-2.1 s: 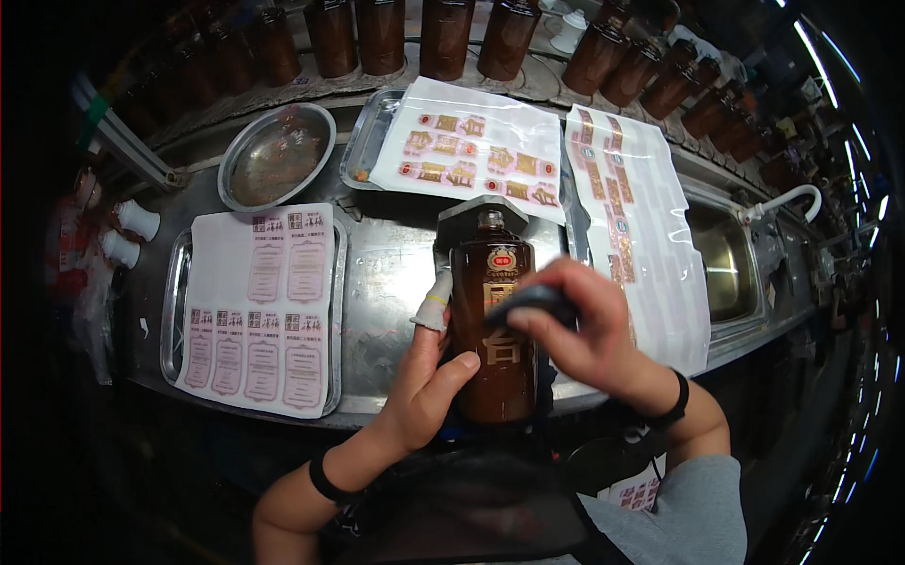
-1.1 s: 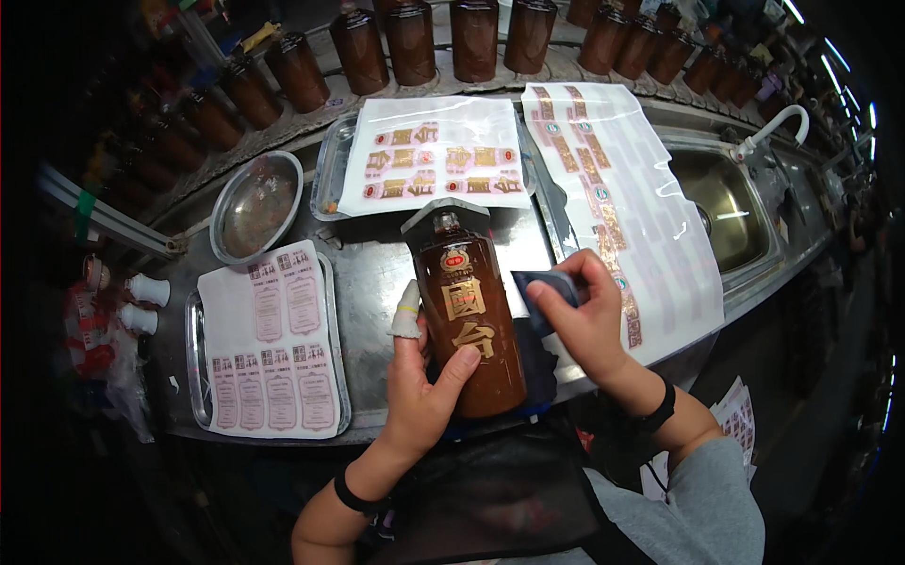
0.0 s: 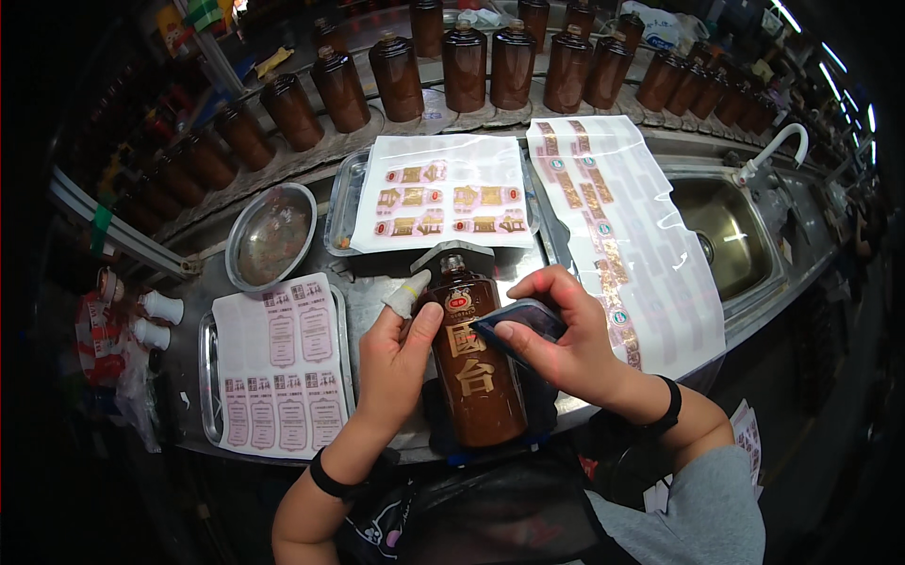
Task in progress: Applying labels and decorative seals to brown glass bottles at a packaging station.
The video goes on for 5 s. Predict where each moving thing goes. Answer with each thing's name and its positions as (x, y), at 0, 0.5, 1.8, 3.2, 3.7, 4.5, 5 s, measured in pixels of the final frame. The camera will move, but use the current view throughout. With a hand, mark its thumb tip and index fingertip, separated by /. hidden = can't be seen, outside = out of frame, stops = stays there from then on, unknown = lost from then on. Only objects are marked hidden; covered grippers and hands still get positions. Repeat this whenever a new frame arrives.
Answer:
dark blue squeegee: (518, 326) (493, 293) (543, 342) (649, 233) (655, 213) (674, 193) (693, 414)
gold decal strip with green round seal: (588, 162) (588, 162) (588, 162) (588, 162) (603, 160) (627, 157) (512, 390)
left hand: (438, 306)/(434, 277) (442, 299)/(436, 273) (464, 409)/(459, 369) (401, 415)/(393, 377) (402, 416)/(396, 380) (392, 388)/(383, 351) (364, 393)/(421, 348)
right hand: (504, 334)/(518, 306) (486, 288)/(496, 260) (528, 347)/(545, 328) (641, 205)/(626, 189) (641, 187)/(664, 177) (658, 146)/(661, 147) (634, 321)/(626, 313)

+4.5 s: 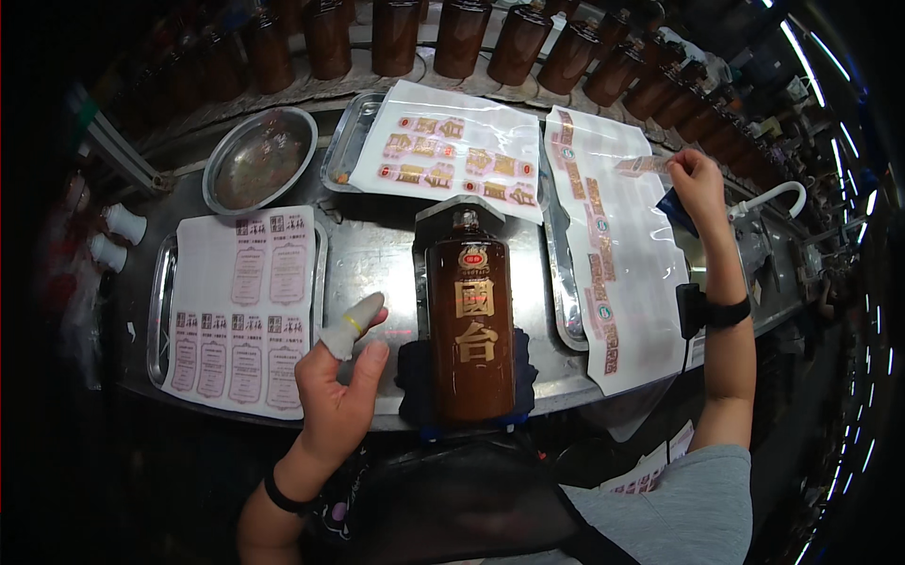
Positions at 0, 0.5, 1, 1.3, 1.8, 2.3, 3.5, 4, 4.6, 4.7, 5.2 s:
dark blue squeegee: (676, 210) (729, 396) (600, 415) (582, 410) (559, 398) hidden (546, 414) stops
gold decal strip with green round seal: (643, 165) (553, 415) (485, 376) (479, 371) (478, 366) (479, 370) stops
left hand: (377, 345)/(371, 303) (364, 346)/(424, 304) (408, 373)/(388, 324) (404, 368)/(384, 321) (397, 350)/(378, 308) (454, 378)/(416, 299) (467, 401)/(423, 303) (454, 385)/(421, 302) (454, 378)/(422, 301) stops
right hand: (673, 164)/(673, 166) (700, 303)/(686, 296) (580, 360)/(578, 362) (559, 358)/(558, 361) (547, 347)/(548, 336) (503, 371)/(516, 329) stops

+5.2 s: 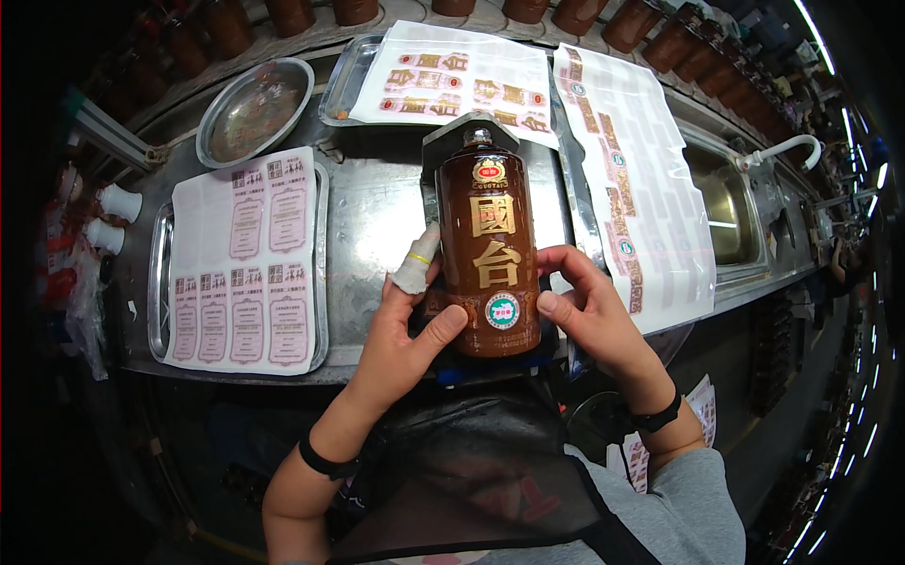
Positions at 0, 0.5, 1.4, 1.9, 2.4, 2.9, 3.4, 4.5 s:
dark blue squeegee: (577, 359) (574, 364) (569, 375) (568, 366) (566, 357) (574, 384) (568, 380) (564, 382)
gold decal strip with green round seal: (501, 311) (499, 308) (507, 302) (503, 305) (504, 305) (509, 300) (510, 300) (481, 312)
right hand: (529, 302)/(530, 260) (529, 298)/(530, 258) (527, 321)/(542, 260) (530, 299)/(536, 256) (530, 298)/(534, 256) (547, 314)/(551, 281) (531, 319)/(547, 279) (528, 317)/(531, 284)

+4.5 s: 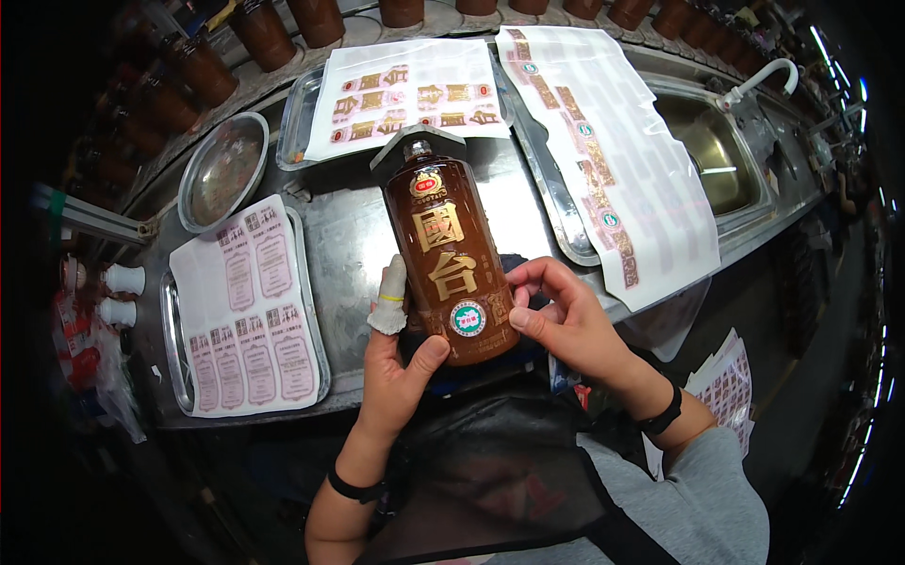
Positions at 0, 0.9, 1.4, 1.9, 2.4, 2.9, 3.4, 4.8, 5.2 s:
dark blue squeegee: (560, 374) (556, 301) (550, 288) (508, 325) (444, 393) (516, 328) (516, 426) (476, 349) (463, 356)
gold decal strip with green round seal: (467, 318) (479, 311) (475, 313) (479, 310) (477, 307) (475, 312) (482, 294) (483, 306) (489, 301)
left hand: (445, 339)/(400, 264) (455, 335)/(409, 262) (469, 313)/(405, 240) (435, 308)/(407, 251) (415, 338)/(397, 286) (473, 368)/(411, 279) (483, 353)/(406, 251) (435, 309)/(424, 261) (413, 310)/(420, 266)
right hand: (509, 315)/(509, 280) (535, 284)/(550, 259) (542, 283)/(556, 260) (517, 351)/(494, 332) (469, 424)/(439, 419) (509, 336)/(517, 308) (500, 421)/(464, 394) (480, 358)/(457, 347) (459, 360)/(420, 346)

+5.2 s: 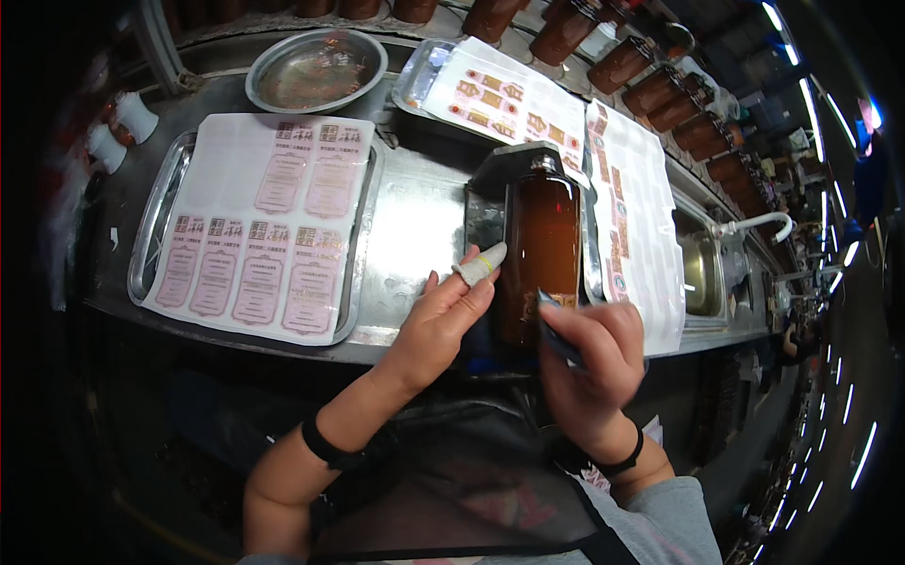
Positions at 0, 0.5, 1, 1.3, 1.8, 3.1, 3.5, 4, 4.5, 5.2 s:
dark blue squeegee: (557, 331) (562, 372) (549, 356) (553, 392) (558, 372) (596, 328) (582, 330) (567, 379) (572, 375) (582, 337)
gold decal strip with green round seal: (544, 304) (540, 306) (529, 304) (533, 304) (524, 307) (541, 303) (525, 304) (515, 307) stops
left hand: (483, 286)/(484, 253) (526, 311)/(499, 253) (519, 312)/(487, 246) (542, 327)/(499, 247) (518, 337)/(479, 248) (513, 346)/(516, 265) (519, 339)/(515, 254) (495, 379)/(490, 311) (513, 362)/(540, 311) (522, 344)/(480, 224)
right hand: (534, 338)/(538, 310) (555, 379)/(570, 361) (546, 390)/(554, 376) (548, 405)/(559, 393) (553, 390)/(570, 378) (596, 311)/(606, 304) (599, 310)/(599, 295) (549, 329)/(559, 311) (558, 333)/(560, 312) (586, 315)/(588, 309)

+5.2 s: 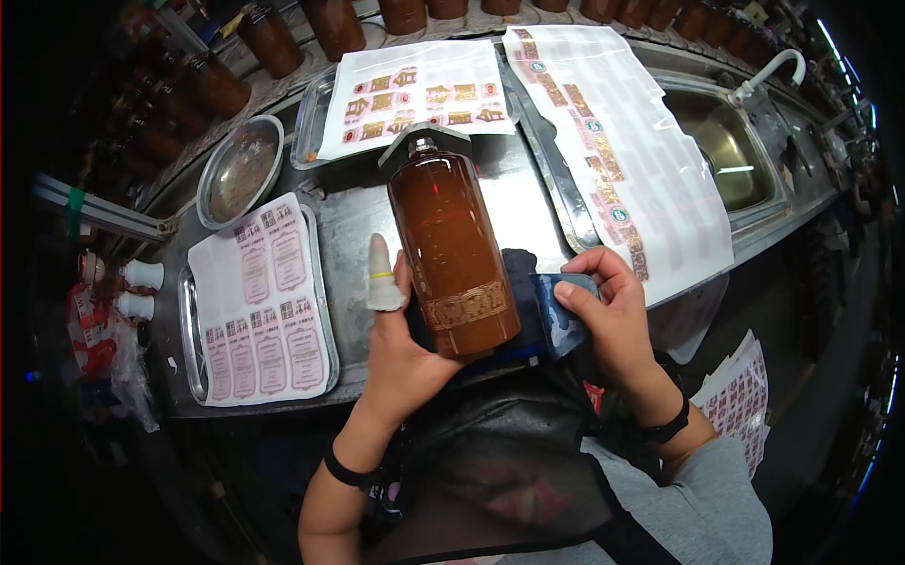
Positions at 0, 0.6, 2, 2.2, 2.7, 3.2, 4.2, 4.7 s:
dark blue squeegee: (564, 311) (535, 360) (562, 296) (514, 309) (551, 285) (480, 336) (513, 345) (563, 321)
gold decal strip with green round seal: (465, 307) (469, 309) (492, 296) (463, 307) (474, 304) (477, 304) (487, 302) (488, 303)
left hand: (491, 342)/(394, 243) (477, 368)/(436, 296) (510, 352)/(511, 293) (479, 346)/(434, 261) (477, 339)/(433, 252) (468, 332)/(444, 255) (474, 340)/(445, 266) (468, 345)/(483, 294)
right hand: (559, 284)/(564, 274) (487, 304)/(519, 280) (572, 246)/(559, 250) (503, 310)/(514, 269) (546, 278)/(562, 259) (512, 359)/(478, 350) (523, 346)/(515, 330) (545, 324)/(556, 304)

